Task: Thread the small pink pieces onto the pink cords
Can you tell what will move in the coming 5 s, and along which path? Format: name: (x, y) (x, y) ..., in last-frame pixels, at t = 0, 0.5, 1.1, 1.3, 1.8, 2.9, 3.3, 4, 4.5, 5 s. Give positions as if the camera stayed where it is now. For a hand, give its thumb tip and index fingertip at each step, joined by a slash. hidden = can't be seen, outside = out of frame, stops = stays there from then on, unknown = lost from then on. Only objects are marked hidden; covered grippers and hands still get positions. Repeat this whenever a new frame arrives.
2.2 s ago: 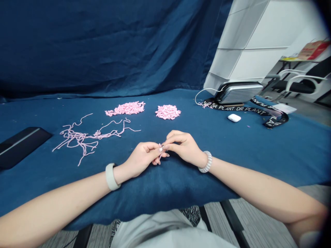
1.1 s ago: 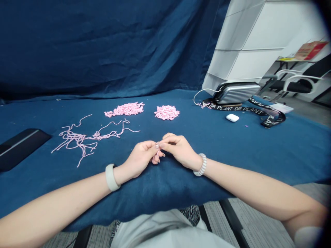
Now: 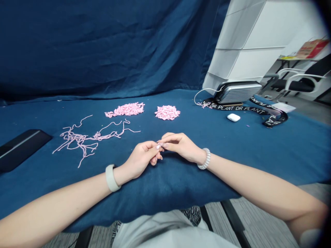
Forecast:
short pink cord: (159, 145) (162, 146) (163, 147) (163, 147) (165, 148) (162, 148) (160, 147) stops
left hand: (162, 146)/(161, 152) (164, 149)/(163, 157) (166, 149)/(164, 157) (166, 149)/(164, 157) (168, 151)/(166, 158) (163, 145)/(162, 151) stops
right hand: (162, 146)/(157, 144) (162, 144)/(164, 149) (163, 142)/(166, 148) (163, 144)/(167, 149) (164, 146)/(167, 151) (164, 143)/(166, 147) (165, 143)/(163, 145) (163, 150)/(157, 142) (163, 148)/(158, 145) (163, 144)/(159, 147)

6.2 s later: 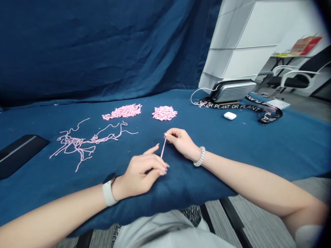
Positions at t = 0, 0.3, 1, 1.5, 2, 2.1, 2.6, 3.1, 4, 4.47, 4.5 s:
short pink cord: (163, 148) (161, 150) (157, 152) (156, 150) (157, 149) (158, 150) (159, 154) (156, 150) (158, 147) stops
left hand: (162, 169)/(165, 176) (162, 166)/(164, 171) (160, 146)/(159, 150) (161, 149)/(158, 156) (161, 149)/(157, 158) (160, 150)/(158, 158) (163, 154)/(158, 161) (160, 145)/(160, 154) (162, 151)/(158, 155) stops
right hand: (163, 133)/(165, 139) (161, 139)/(164, 144) (161, 143)/(159, 147) (157, 146)/(155, 149) (157, 151)/(151, 148) (158, 152)/(151, 149) (157, 156)/(151, 154) (157, 145)/(156, 148) (159, 145)/(156, 146) (157, 145)/(158, 150) (158, 144)/(159, 150)

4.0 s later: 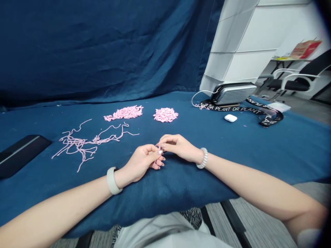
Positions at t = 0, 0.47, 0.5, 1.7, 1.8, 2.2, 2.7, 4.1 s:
short pink cord: (160, 149) (159, 150) (159, 149) (164, 147) (163, 148) (165, 148) (164, 159) (160, 147)
left hand: (164, 152)/(160, 156) (165, 152)/(161, 155) (165, 152)/(160, 155) (164, 152)/(163, 149) (166, 154)/(163, 152) (162, 155)/(165, 159) (162, 165)/(165, 165) (161, 146)/(162, 149)
right hand: (161, 146)/(157, 148) (159, 147)/(160, 151) (160, 146)/(160, 151) (166, 138)/(166, 143) (166, 137)/(166, 143) (166, 137)/(166, 143) (159, 145)/(163, 152) (163, 142)/(163, 147)

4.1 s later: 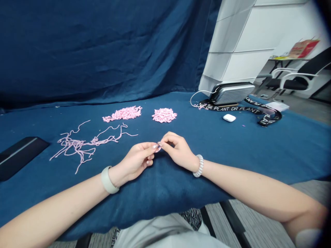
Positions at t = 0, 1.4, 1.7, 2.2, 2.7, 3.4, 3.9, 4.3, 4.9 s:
short pink cord: (158, 147) (158, 157) (159, 163) (160, 161) (160, 159) (161, 159) (159, 155) (159, 153) (158, 151)
left hand: (159, 147)/(160, 150) (164, 162)/(159, 163) (168, 169)/(161, 168) (165, 162)/(160, 163) (163, 159)/(158, 159) (163, 160)/(158, 159) (160, 152)/(156, 155) (159, 151)/(154, 154) (158, 150)/(153, 153)
right hand: (161, 143)/(161, 148) (157, 155)/(158, 156) (157, 166)/(157, 155) (155, 152)/(158, 152) (157, 148)/(161, 162) (156, 151)/(162, 162) (157, 150)/(159, 157) (158, 149)/(160, 154) (160, 149)/(162, 151)

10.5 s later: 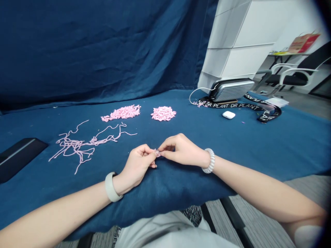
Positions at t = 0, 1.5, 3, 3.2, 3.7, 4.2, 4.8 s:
short pink cord: (157, 153) (159, 154) (158, 146) stops
left hand: (159, 152)/(154, 156) (158, 150)/(158, 153) (155, 144)/(156, 144) (156, 145)/(153, 144) (158, 148)/(155, 145) (154, 145)/(152, 141) (155, 146)/(150, 140)
right hand: (163, 153)/(158, 154) (163, 153)/(163, 153) (160, 145)/(157, 146) (158, 143)/(154, 144) (158, 144)/(153, 144) (158, 144)/(153, 143) (158, 145)/(156, 144)

